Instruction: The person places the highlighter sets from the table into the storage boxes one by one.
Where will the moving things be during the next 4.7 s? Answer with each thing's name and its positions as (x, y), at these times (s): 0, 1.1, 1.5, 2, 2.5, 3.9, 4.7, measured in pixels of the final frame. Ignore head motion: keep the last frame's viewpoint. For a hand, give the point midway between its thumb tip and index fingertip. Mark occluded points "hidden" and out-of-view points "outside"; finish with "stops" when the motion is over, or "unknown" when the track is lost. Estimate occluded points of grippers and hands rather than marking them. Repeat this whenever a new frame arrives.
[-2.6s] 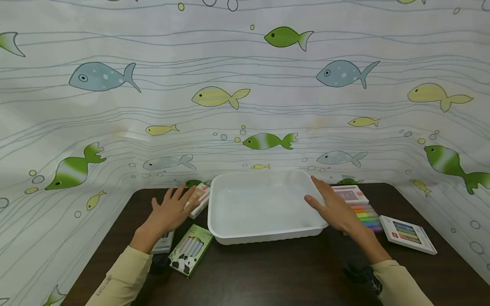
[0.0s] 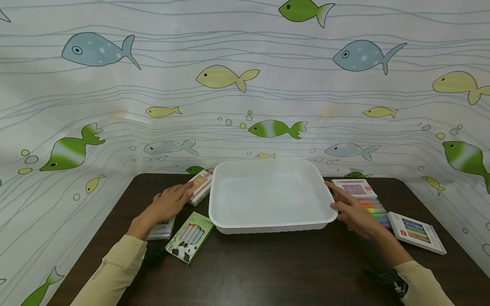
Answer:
white highlighter box with tan label: (199, 186) (195, 187) (194, 185) (193, 186) (192, 183) (207, 178) (227, 190)
left hand: (187, 188) (188, 191) (185, 191) (184, 189) (181, 184) (193, 178) (213, 191)

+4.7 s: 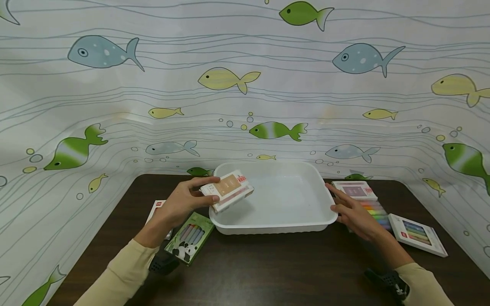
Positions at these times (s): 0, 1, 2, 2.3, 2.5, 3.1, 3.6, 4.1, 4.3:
white highlighter box with tan label: (227, 190) (241, 196) (255, 206) (251, 207) (245, 213) stops
left hand: (214, 191) (225, 195) (243, 199) (238, 200) (236, 195) (228, 188) (207, 182) (189, 191) (187, 198)

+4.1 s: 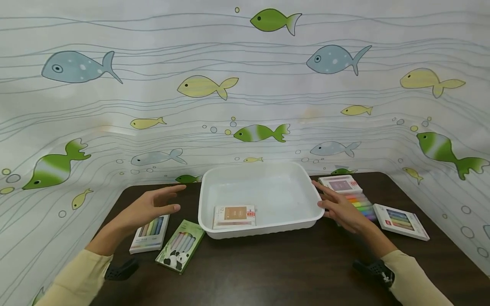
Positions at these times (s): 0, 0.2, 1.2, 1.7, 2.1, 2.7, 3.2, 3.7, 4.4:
white box of pastel highlighters: (151, 231) (151, 231) (151, 231) (151, 230) (150, 229) (144, 229) (143, 231) (144, 228) (148, 221)
left hand: (177, 198) (175, 205) (151, 233) (151, 232) (149, 231) (146, 222) (140, 219) (140, 217) (147, 210)

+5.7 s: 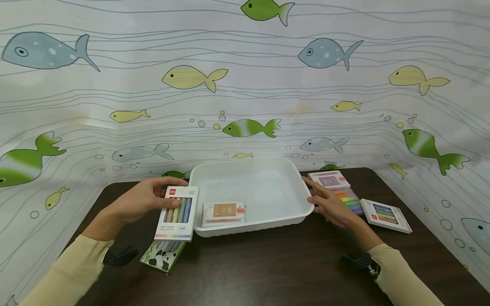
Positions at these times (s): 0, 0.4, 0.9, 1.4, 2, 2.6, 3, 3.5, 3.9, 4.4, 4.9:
white box of pastel highlighters: (177, 213) (189, 205) (200, 195) (206, 187) (208, 182) (213, 182) (212, 182) (211, 183) (211, 193) stops
left hand: (177, 197) (188, 190) (200, 180) (204, 173) (203, 168) (209, 168) (210, 167) (209, 169) (206, 165) (201, 162) (194, 165)

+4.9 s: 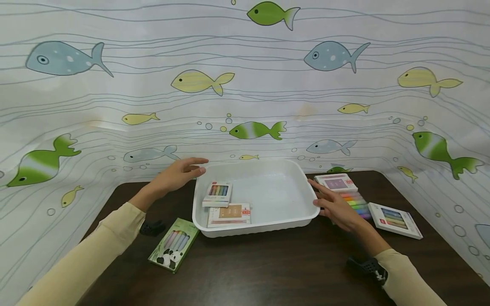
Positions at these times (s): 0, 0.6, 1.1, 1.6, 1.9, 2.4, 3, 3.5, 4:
left hand: (201, 166) (185, 179) (176, 196) (176, 213) (175, 220) (174, 234) (173, 239) (170, 240) (169, 235)

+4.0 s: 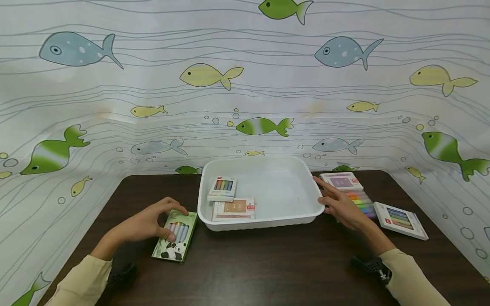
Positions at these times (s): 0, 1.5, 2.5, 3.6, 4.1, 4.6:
green panda highlighter box: (175, 235) (168, 236) (165, 229) (180, 218) (192, 211) (209, 200)
left hand: (175, 228) (166, 220) (162, 213) (175, 203) (188, 194) (205, 184)

